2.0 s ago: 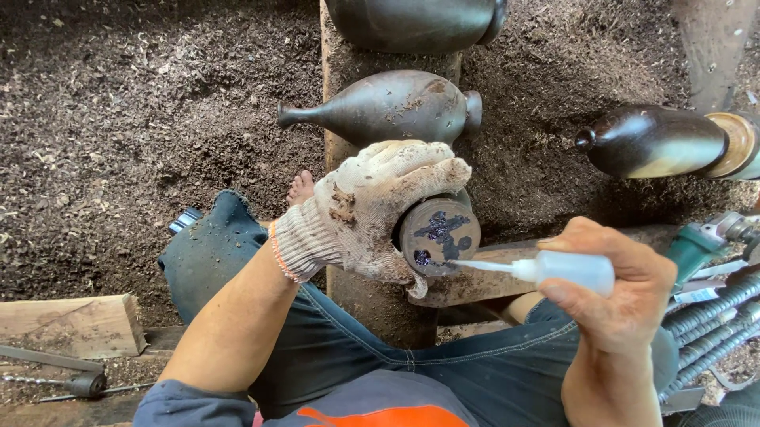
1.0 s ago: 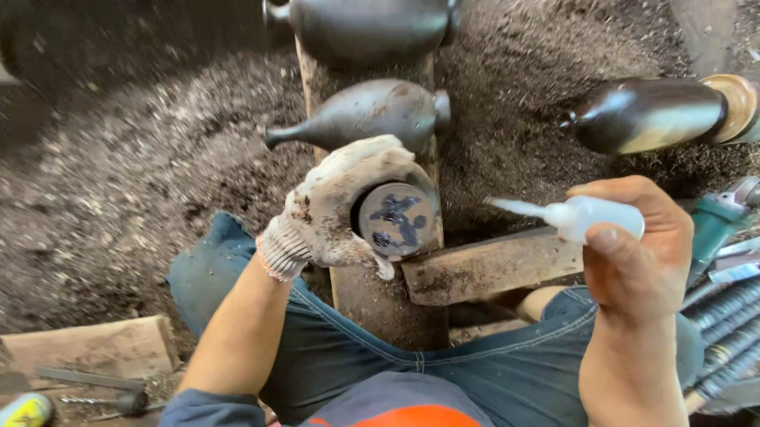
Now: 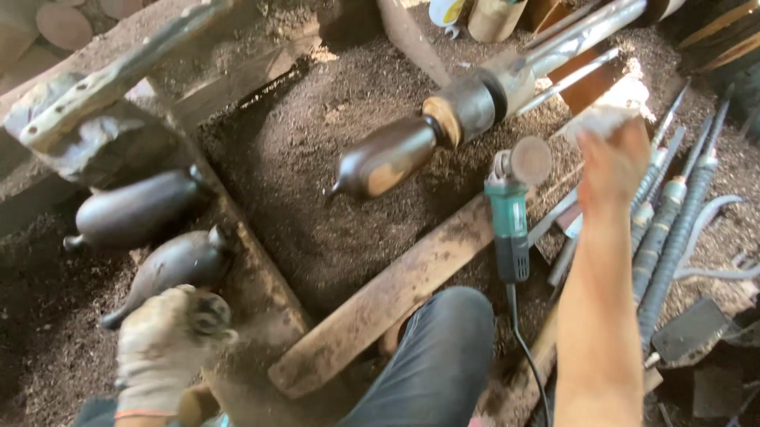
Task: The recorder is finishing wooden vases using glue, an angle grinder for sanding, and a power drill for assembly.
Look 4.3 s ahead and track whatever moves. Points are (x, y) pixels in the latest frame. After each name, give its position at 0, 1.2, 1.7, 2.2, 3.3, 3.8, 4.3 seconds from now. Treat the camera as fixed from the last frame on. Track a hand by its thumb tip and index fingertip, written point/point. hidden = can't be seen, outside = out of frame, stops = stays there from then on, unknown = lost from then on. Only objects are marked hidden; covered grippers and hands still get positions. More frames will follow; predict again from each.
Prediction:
green angle grinder: (509, 219) (509, 219) (509, 219) (490, 236) outside outside outside
dark wooden vase with tan patch: (199, 323) (254, 351) stops

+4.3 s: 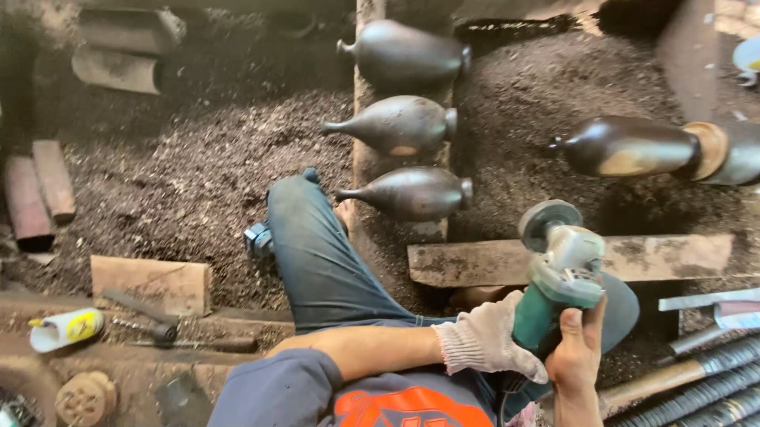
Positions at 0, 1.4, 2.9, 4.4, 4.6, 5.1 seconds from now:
green angle grinder: (553, 294) (615, 321) (497, 170) (473, 155) (476, 156) (526, 151)
dark teardrop wooden vase with slim neck: (397, 126) (372, 132) (370, 124) (358, 123) (356, 123) (363, 122)
left hand: (543, 381)/(529, 306) (420, 148)/(421, 127) (406, 149)/(386, 102) (402, 154)/(379, 102) stops
right hand: (569, 306)/(586, 275) (628, 327)/(595, 309) (501, 235)/(544, 139) (484, 215)/(515, 124) (480, 220)/(513, 129) (534, 231)/(562, 130)

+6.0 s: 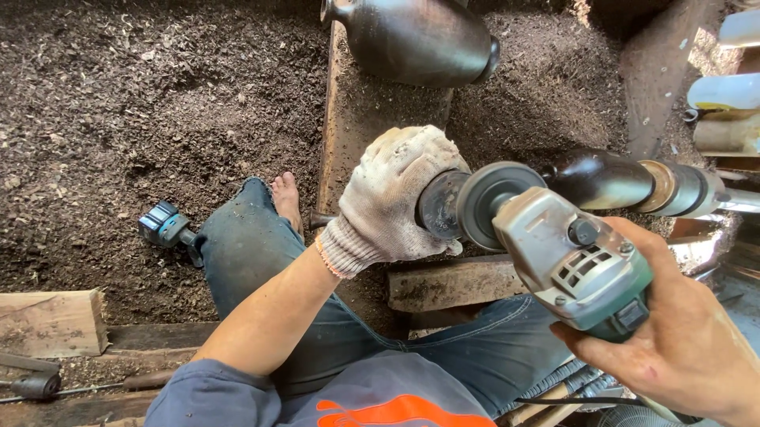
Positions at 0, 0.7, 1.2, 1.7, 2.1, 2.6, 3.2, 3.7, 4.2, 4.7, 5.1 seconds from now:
green angle grinder: (572, 263) (572, 277) (558, 275) (556, 275) (607, 284) (583, 283) (567, 280) (585, 288) (596, 396) (576, 423) (556, 404)
dark wooden vase with tan patch: (319, 221) (319, 221) (319, 221) (319, 221) (319, 221) (319, 221) (319, 221) (319, 221) (319, 221) (319, 221) (408, 212)
dark teardrop wooden vase with slim neck: (442, 204) (439, 203) (438, 203) (440, 203) (447, 202) (449, 202) (442, 202) (452, 203) (365, 120) (405, 128) (405, 128)
left hand: (460, 238)/(460, 166) (462, 234)/(453, 164) (462, 230)/(456, 161) (468, 233)/(461, 166) (461, 235)/(459, 162) (465, 232)/(459, 160) (460, 230)/(461, 167) (471, 227)/(466, 166) (450, 176)/(445, 114) (473, 239)/(476, 183) (458, 237)/(440, 214)
right hand: (569, 335)/(604, 224) (569, 347)/(603, 234) (559, 346)/(590, 235) (558, 347)/(582, 237) (589, 359)/(637, 255) (575, 354)/(617, 246) (566, 351)/(595, 242) (579, 369)/(596, 266) (592, 412)/(583, 373) outside/(558, 391) (557, 415)/(545, 376)

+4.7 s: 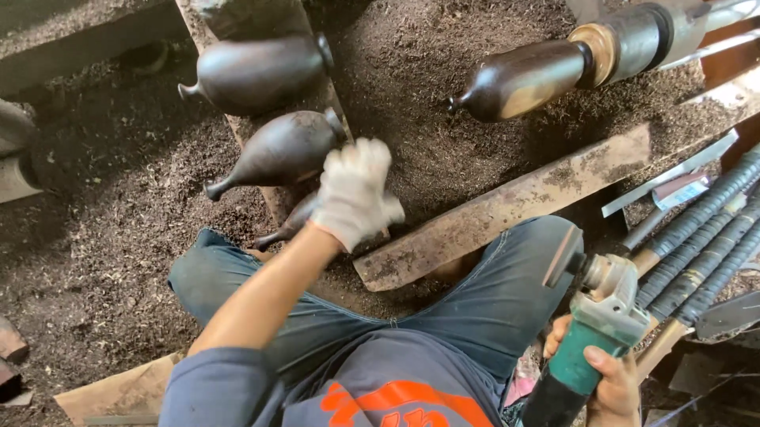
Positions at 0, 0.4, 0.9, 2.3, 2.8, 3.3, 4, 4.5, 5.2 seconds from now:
green angle grinder: (591, 342) (558, 328) (587, 278) (447, 245) (459, 249) (461, 243) (423, 248) (479, 238) (456, 244)
dark wooden vase with tan patch: (303, 218) (309, 210) (284, 225) (193, 231) (200, 225) (202, 225) (184, 229) (205, 226) (185, 224)
left hand: (386, 202)/(362, 153) (377, 207)/(354, 194) (365, 241)/(328, 180) (344, 242)/(299, 191) (344, 243)/(300, 189) (344, 244)/(300, 190) (340, 237)/(297, 192) (345, 244)/(298, 190) (340, 239)/(292, 188)
right hand: (587, 350)/(569, 314) (553, 340)/(544, 303) (571, 343)/(607, 257) (451, 307)/(464, 195) (463, 314)/(472, 206) (465, 309)/(475, 199) (433, 311)/(438, 197) (494, 304)/(496, 188) (469, 306)/(470, 195)

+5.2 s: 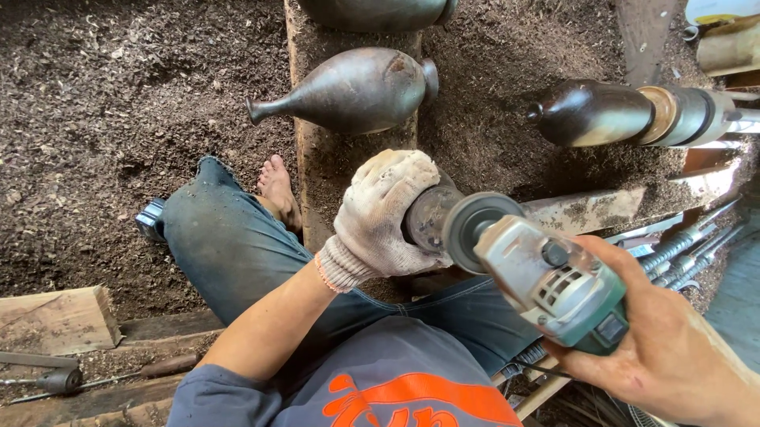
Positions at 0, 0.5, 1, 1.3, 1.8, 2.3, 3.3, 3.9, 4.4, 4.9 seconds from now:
green angle grinder: (551, 282) (548, 290) (556, 292) (529, 280) (528, 283) (601, 267) (575, 283) (541, 276) (551, 282) (539, 274)
left hand: (456, 248)/(435, 174) (457, 245)/(434, 172) (454, 244)/(433, 174) (454, 242)/(435, 173) (456, 243)/(436, 178) (467, 249)/(413, 171) (457, 258)/(442, 180) stops
right hand: (558, 350)/(577, 238) (561, 358)/(572, 248) (566, 359)/(573, 249) (549, 354)/(557, 236) (552, 354)/(552, 236) (585, 343)/(624, 241) (573, 359)/(606, 247) (551, 345)/(568, 231) (553, 351)/(567, 239) (551, 350)/(560, 230)

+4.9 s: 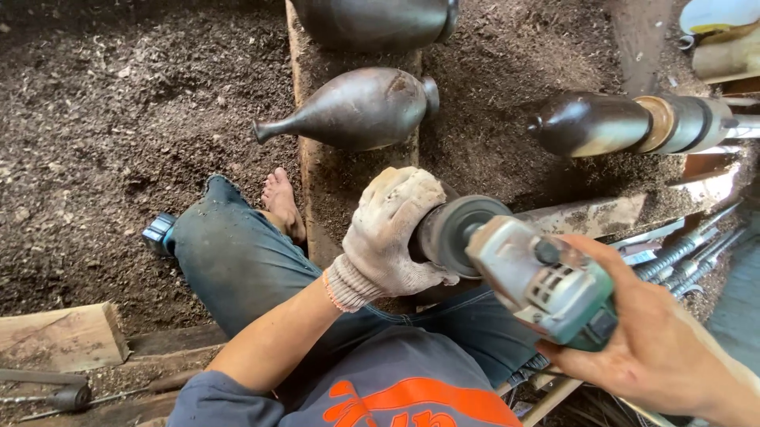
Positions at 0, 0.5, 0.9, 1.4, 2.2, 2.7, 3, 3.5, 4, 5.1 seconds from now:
green angle grinder: (540, 281) (551, 286) (606, 299) (559, 291) (555, 292) (565, 294) (546, 302) (548, 288) (676, 336) (566, 345)
dark wooden vase with tan patch: (427, 230) (432, 228) (449, 228) (439, 230) (436, 231) (445, 231) (437, 230) (437, 235) (453, 235) (399, 219)
left hand: (458, 265)/(439, 196) (459, 266)/(441, 195) (460, 270)/(442, 195) (458, 273)/(441, 197) (457, 275)/(440, 199) (458, 271)/(439, 197) (455, 266)/(438, 197) (459, 272)/(438, 202) (475, 266)/(442, 189) (469, 95)/(459, 17)
right hand: (553, 356)/(560, 237) (566, 358)/(576, 245) (605, 372)/(639, 265) (565, 364)/(583, 252) (555, 364)/(567, 254) (566, 364)/(582, 257) (555, 367)/(565, 260) (550, 358)/(560, 246) (630, 376)/(673, 314) (589, 342)/(547, 312)

